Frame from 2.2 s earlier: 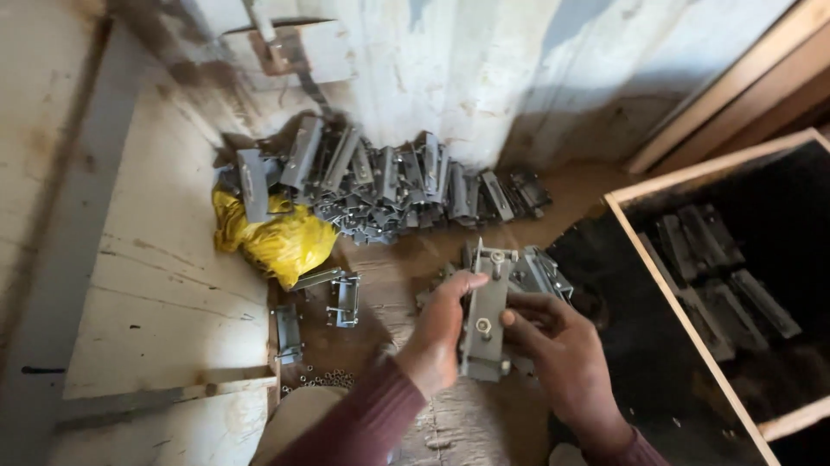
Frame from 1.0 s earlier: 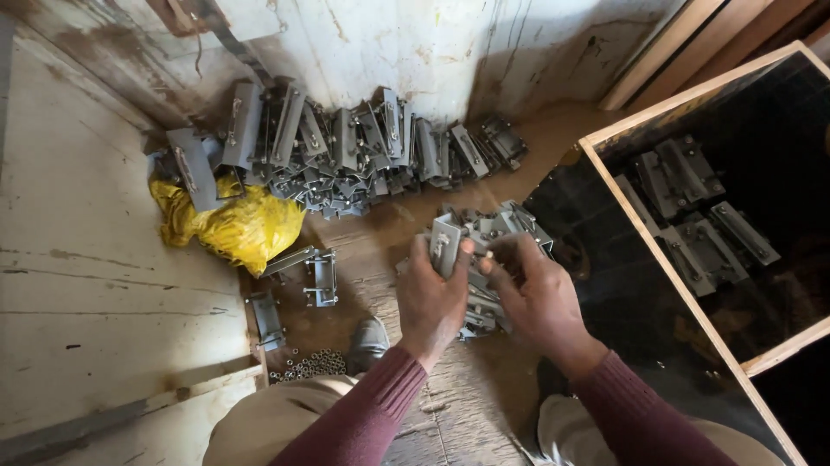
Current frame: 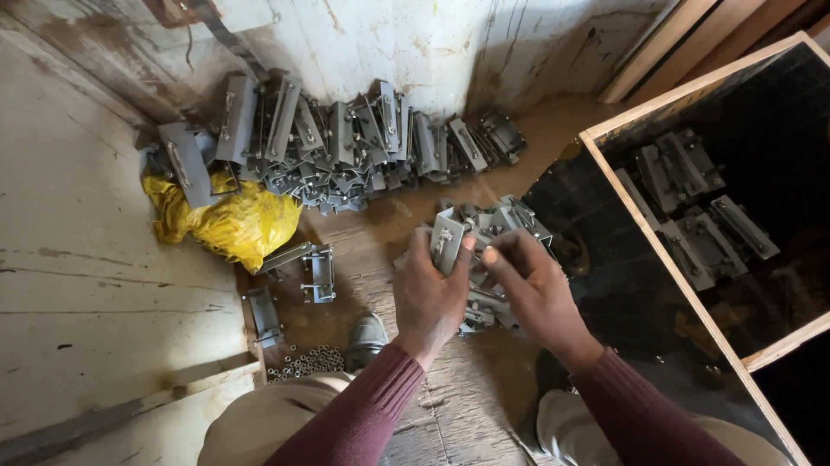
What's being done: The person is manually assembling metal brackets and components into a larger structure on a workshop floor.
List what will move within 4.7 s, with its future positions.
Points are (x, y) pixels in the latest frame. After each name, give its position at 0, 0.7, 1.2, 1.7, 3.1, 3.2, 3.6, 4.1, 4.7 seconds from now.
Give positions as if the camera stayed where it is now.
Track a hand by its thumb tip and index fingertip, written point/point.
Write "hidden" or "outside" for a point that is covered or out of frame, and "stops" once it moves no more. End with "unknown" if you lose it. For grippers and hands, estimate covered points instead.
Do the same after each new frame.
gray metal bracket with bolts: (446, 256) (417, 255) (422, 256) (422, 257) (421, 260) (421, 259) (426, 259) (426, 260) (463, 288)
left hand: (478, 241)/(453, 254) (448, 224)/(430, 235) (450, 226)/(433, 237) (443, 227)/(431, 240) (444, 227)/(433, 245) (443, 230)/(433, 246) (444, 226)/(436, 244) (444, 228)/(444, 243) (477, 229)/(485, 250)
right hand: (490, 247)/(485, 255) (462, 300)/(471, 289) (461, 292)/(479, 305) (460, 306)/(477, 298) (463, 298)/(480, 308) (462, 302)/(477, 306) (463, 298)/(474, 307) (468, 283)/(479, 300) (489, 257)/(489, 254)

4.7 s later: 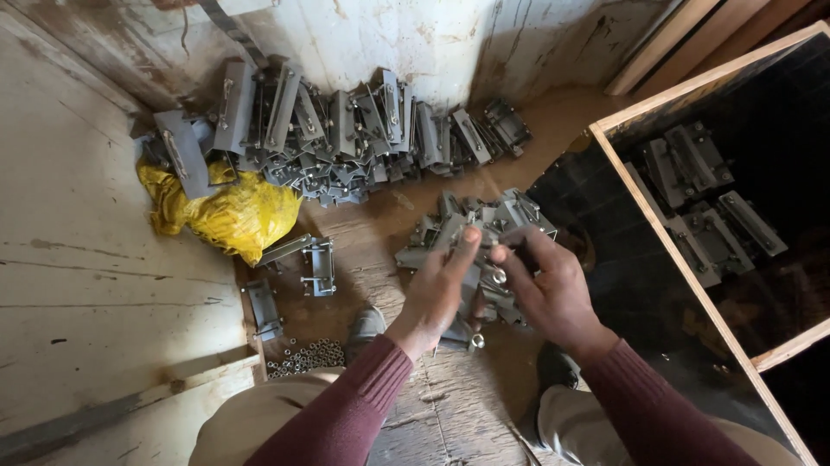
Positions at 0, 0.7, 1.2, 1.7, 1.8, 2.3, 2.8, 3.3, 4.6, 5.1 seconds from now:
gray metal bracket with bolts: (467, 282) (472, 281) (474, 281) (475, 284) (474, 284) (443, 272) (433, 266) stops
left hand: (483, 222)/(489, 244) (499, 242)/(489, 301) (497, 237)/(493, 297) (493, 243)/(492, 300) (494, 239)/(497, 298) (410, 207)/(454, 231) (388, 203)/(439, 236) (393, 207)/(431, 229) (387, 211)/(425, 217) (387, 210)/(429, 229)
right hand: (493, 251)/(493, 248) (487, 248)/(488, 255) (502, 238)/(495, 264) (513, 237)/(502, 272) (498, 241)/(494, 263) (479, 278)/(483, 281) (473, 294)/(484, 305) (465, 299)/(483, 305) (461, 314)/(468, 295) (459, 313)/(471, 305)

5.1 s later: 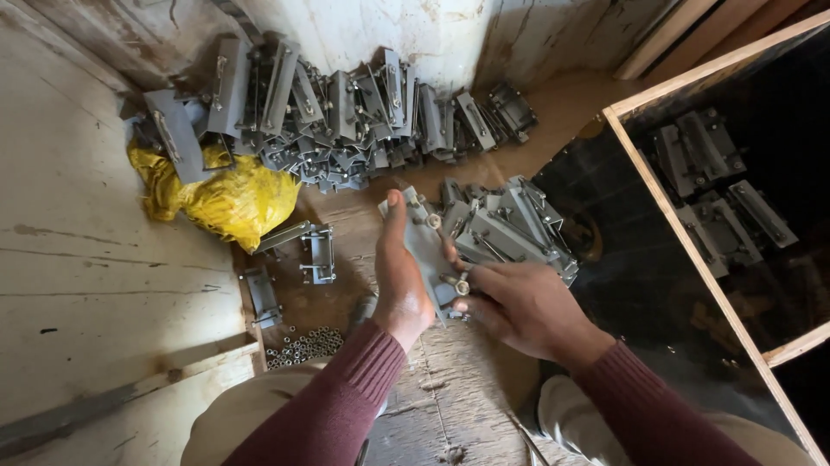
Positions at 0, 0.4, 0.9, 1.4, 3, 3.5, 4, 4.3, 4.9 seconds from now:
gray metal bracket with bolts: (431, 255) (445, 262) (496, 252) (568, 208) (546, 222) stops
gray metal bracket with bolts: (320, 255) (320, 255) (320, 255) (320, 255) (320, 255) (336, 243) (363, 222) (412, 245) (461, 265)
left hand: (389, 197)/(433, 218) (406, 198)/(456, 224) (453, 205)/(471, 211) (432, 207)/(476, 225) unknown
right hand: (463, 304)/(475, 296) (493, 242)/(471, 250) (490, 260)/(486, 240) (565, 210)/(572, 200) (347, 272)/(360, 266) (340, 262)/(351, 258) (379, 248)/(377, 239) (407, 255)/(396, 233) (496, 251)/(512, 206)

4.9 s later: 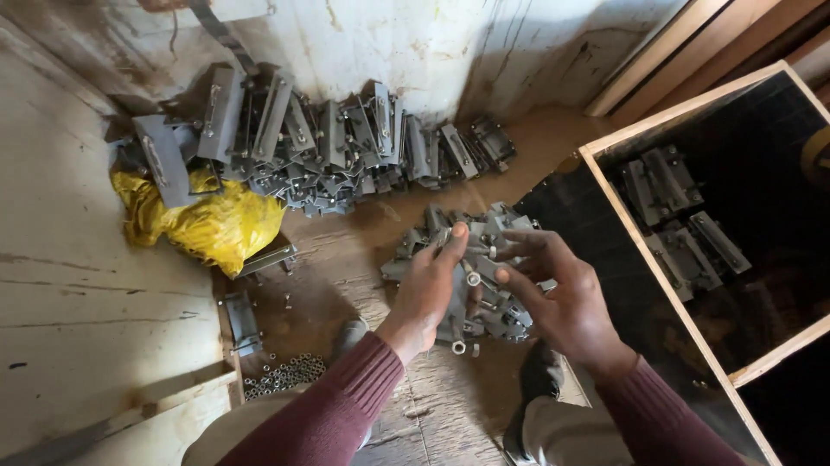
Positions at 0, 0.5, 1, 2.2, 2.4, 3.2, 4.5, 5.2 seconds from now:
gray metal bracket with bolts: (456, 290) (461, 290) (466, 286) (455, 293) (459, 294) (414, 274) (423, 284) (420, 285)
left hand: (466, 217)/(478, 268) (472, 228)/(483, 271) (486, 217)/(503, 253) (457, 222)/(467, 241) (465, 223)/(480, 242) (386, 209)/(414, 232) (396, 219)/(424, 243) (392, 221)/(422, 245)
right hand: (489, 276)/(503, 234) (467, 267)/(473, 258) (486, 249)/(490, 274) (495, 230)/(483, 257) (491, 235)/(480, 252) (461, 315)/(475, 321) (458, 329)/(467, 331) (453, 342)/(471, 332)

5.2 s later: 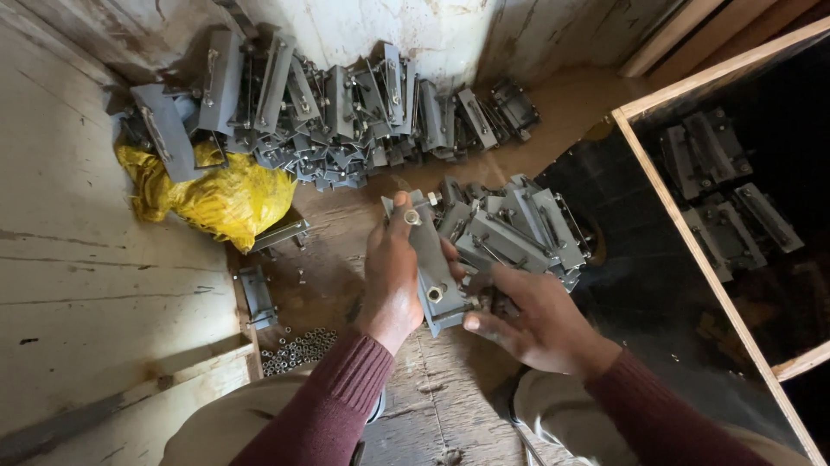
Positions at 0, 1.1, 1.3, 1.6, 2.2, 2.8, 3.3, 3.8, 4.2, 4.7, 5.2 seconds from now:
gray metal bracket with bolts: (428, 263) (428, 247) (446, 248) (462, 251) (470, 252) (435, 245) (425, 246) (421, 244) (421, 252) (416, 247) (425, 258)
left hand: (398, 193)/(430, 219) (450, 223)/(419, 212) (469, 230)/(442, 214) (482, 241)/(461, 223) (482, 246)/(462, 216) (460, 229)/(430, 214) (444, 221)/(420, 216) (445, 221)/(422, 219) (441, 221)/(427, 226) (441, 215)/(417, 218) (443, 215)/(437, 224)
right hand: (462, 324)/(482, 313) (478, 254)/(491, 237) (486, 254)/(498, 225) (512, 223)/(492, 269) (506, 236)/(492, 268) (476, 284)/(478, 277) (470, 300)/(479, 284) (474, 291)/(488, 301) (471, 293)/(487, 290) (473, 285)/(484, 298) (474, 292)/(470, 277)

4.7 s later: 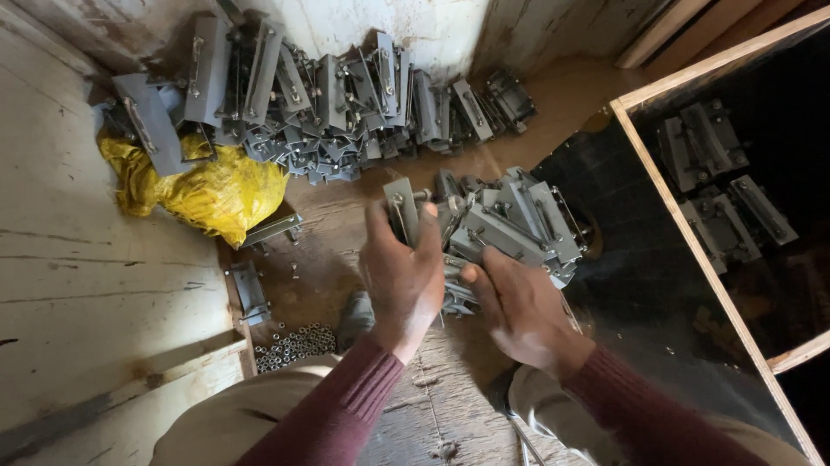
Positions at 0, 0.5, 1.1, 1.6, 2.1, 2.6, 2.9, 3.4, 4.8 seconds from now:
gray metal bracket with bolts: (411, 241) (420, 252) (415, 245) (413, 242) (400, 225) (401, 225) (398, 224) (397, 231) (411, 232)
small steel hex nut: hidden hidden (482, 253) (481, 255) (483, 253) (481, 257) (504, 235) (466, 256) hidden
left hand: (436, 209)/(411, 212) (438, 209)/(431, 218) (432, 210)/(421, 217) (430, 200)/(421, 213) (421, 190)/(401, 186) (423, 197)/(398, 190) (418, 196)/(392, 187) (417, 202)/(392, 200) (436, 212)/(402, 185)
right hand: (469, 279)/(480, 292) (470, 286)/(465, 272) (481, 271)/(481, 252) (493, 253)/(479, 244) (483, 263)/(468, 244) (475, 266)/(475, 251) (506, 239)/(492, 222) (475, 265)/(462, 240) (470, 267)/(467, 297)

